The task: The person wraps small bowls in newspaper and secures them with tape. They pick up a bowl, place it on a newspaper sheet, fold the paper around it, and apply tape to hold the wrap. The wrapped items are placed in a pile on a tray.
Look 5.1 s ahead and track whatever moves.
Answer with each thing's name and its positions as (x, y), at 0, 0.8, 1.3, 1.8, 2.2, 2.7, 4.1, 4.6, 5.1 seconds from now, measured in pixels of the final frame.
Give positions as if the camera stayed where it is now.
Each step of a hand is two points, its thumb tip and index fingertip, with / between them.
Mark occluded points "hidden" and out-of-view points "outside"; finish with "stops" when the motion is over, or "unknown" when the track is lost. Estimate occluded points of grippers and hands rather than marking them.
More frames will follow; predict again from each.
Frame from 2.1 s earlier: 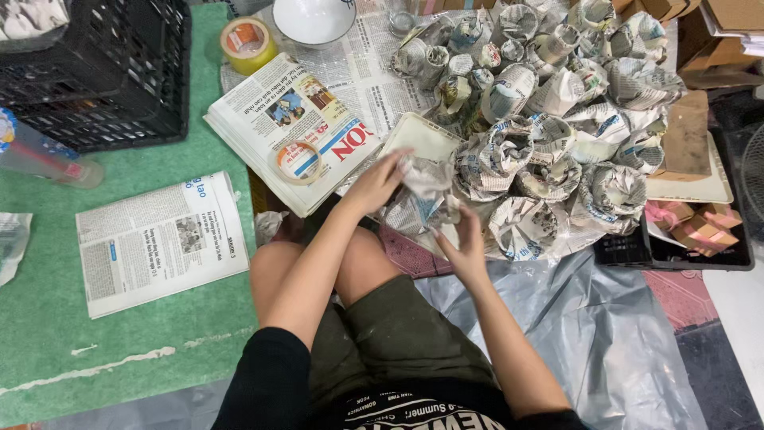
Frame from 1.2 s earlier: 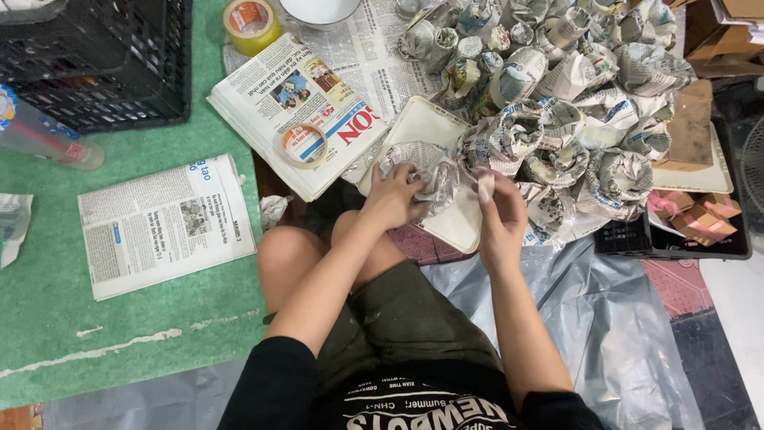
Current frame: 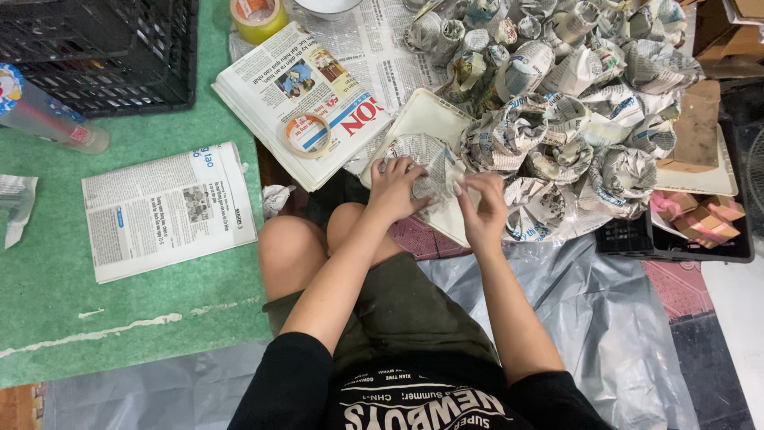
newspaper-wrapped bowl: (420, 168) (417, 169) (418, 174) (416, 170) (415, 170) (413, 166) (417, 172) (426, 185) (409, 170)
newspaper-wrapped bowl with blue print: (534, 209) (534, 209) (534, 209) (534, 209) (534, 209) (534, 209) (534, 209) (538, 209) (458, 189)
small strip of clear tape: (458, 183) (438, 193) (434, 207) hidden hidden hidden hidden hidden hidden
left hand: (430, 203)/(424, 172) (430, 198)/(427, 177) (426, 195)/(424, 183) (426, 192)/(424, 179) (426, 191)/(423, 180) (422, 189)/(401, 155) (397, 165)/(378, 151) (410, 171)/(389, 155) (405, 166)/(385, 155)
right hand: (455, 190)/(462, 182) (439, 199)/(459, 192) (438, 219)/(447, 211) (453, 211)/(466, 208) (447, 205)/(437, 202) (436, 181)/(446, 175) (438, 183)/(441, 173) (528, 224)/(508, 227) (472, 203)/(471, 195)

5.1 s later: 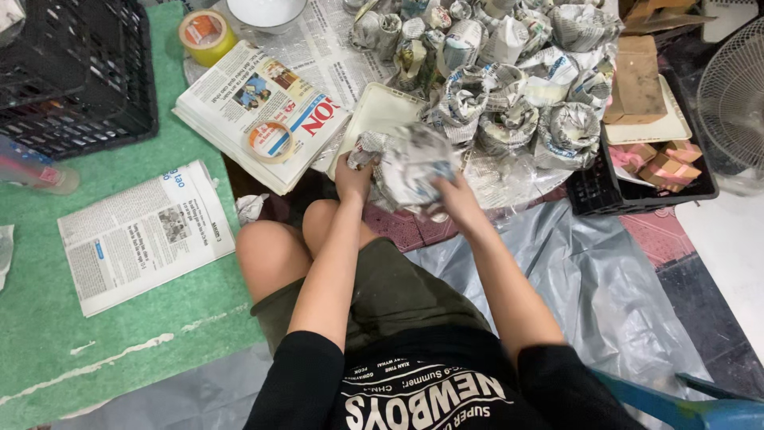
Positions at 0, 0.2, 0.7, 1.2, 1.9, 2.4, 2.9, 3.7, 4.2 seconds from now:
newspaper-wrapped bowl: (377, 165) (380, 184) (380, 175) (386, 178) (382, 185) (385, 183) (381, 168) (336, 61) (332, 66)
newspaper-wrapped bowl with blue print: (417, 167) (390, 160) (394, 158) (394, 161) (389, 165) (388, 166) (386, 150) (335, 43) (330, 48)
left hand: (372, 161)/(353, 154) (349, 149)/(353, 146) (374, 153)/(344, 131) (375, 144)/(376, 137) (379, 162)/(364, 127) (375, 163)/(345, 148) (374, 151)/(341, 134) (323, 52)/(295, 50) (312, 54)/(281, 45)
right hand: (434, 180)/(434, 173) (408, 172)/(407, 163) (411, 173)/(411, 171) (409, 172)/(409, 166) (399, 172)/(409, 163) (409, 171)/(425, 179) (397, 163)/(417, 153) (355, 57)/(374, 61) (359, 79)/(368, 71)

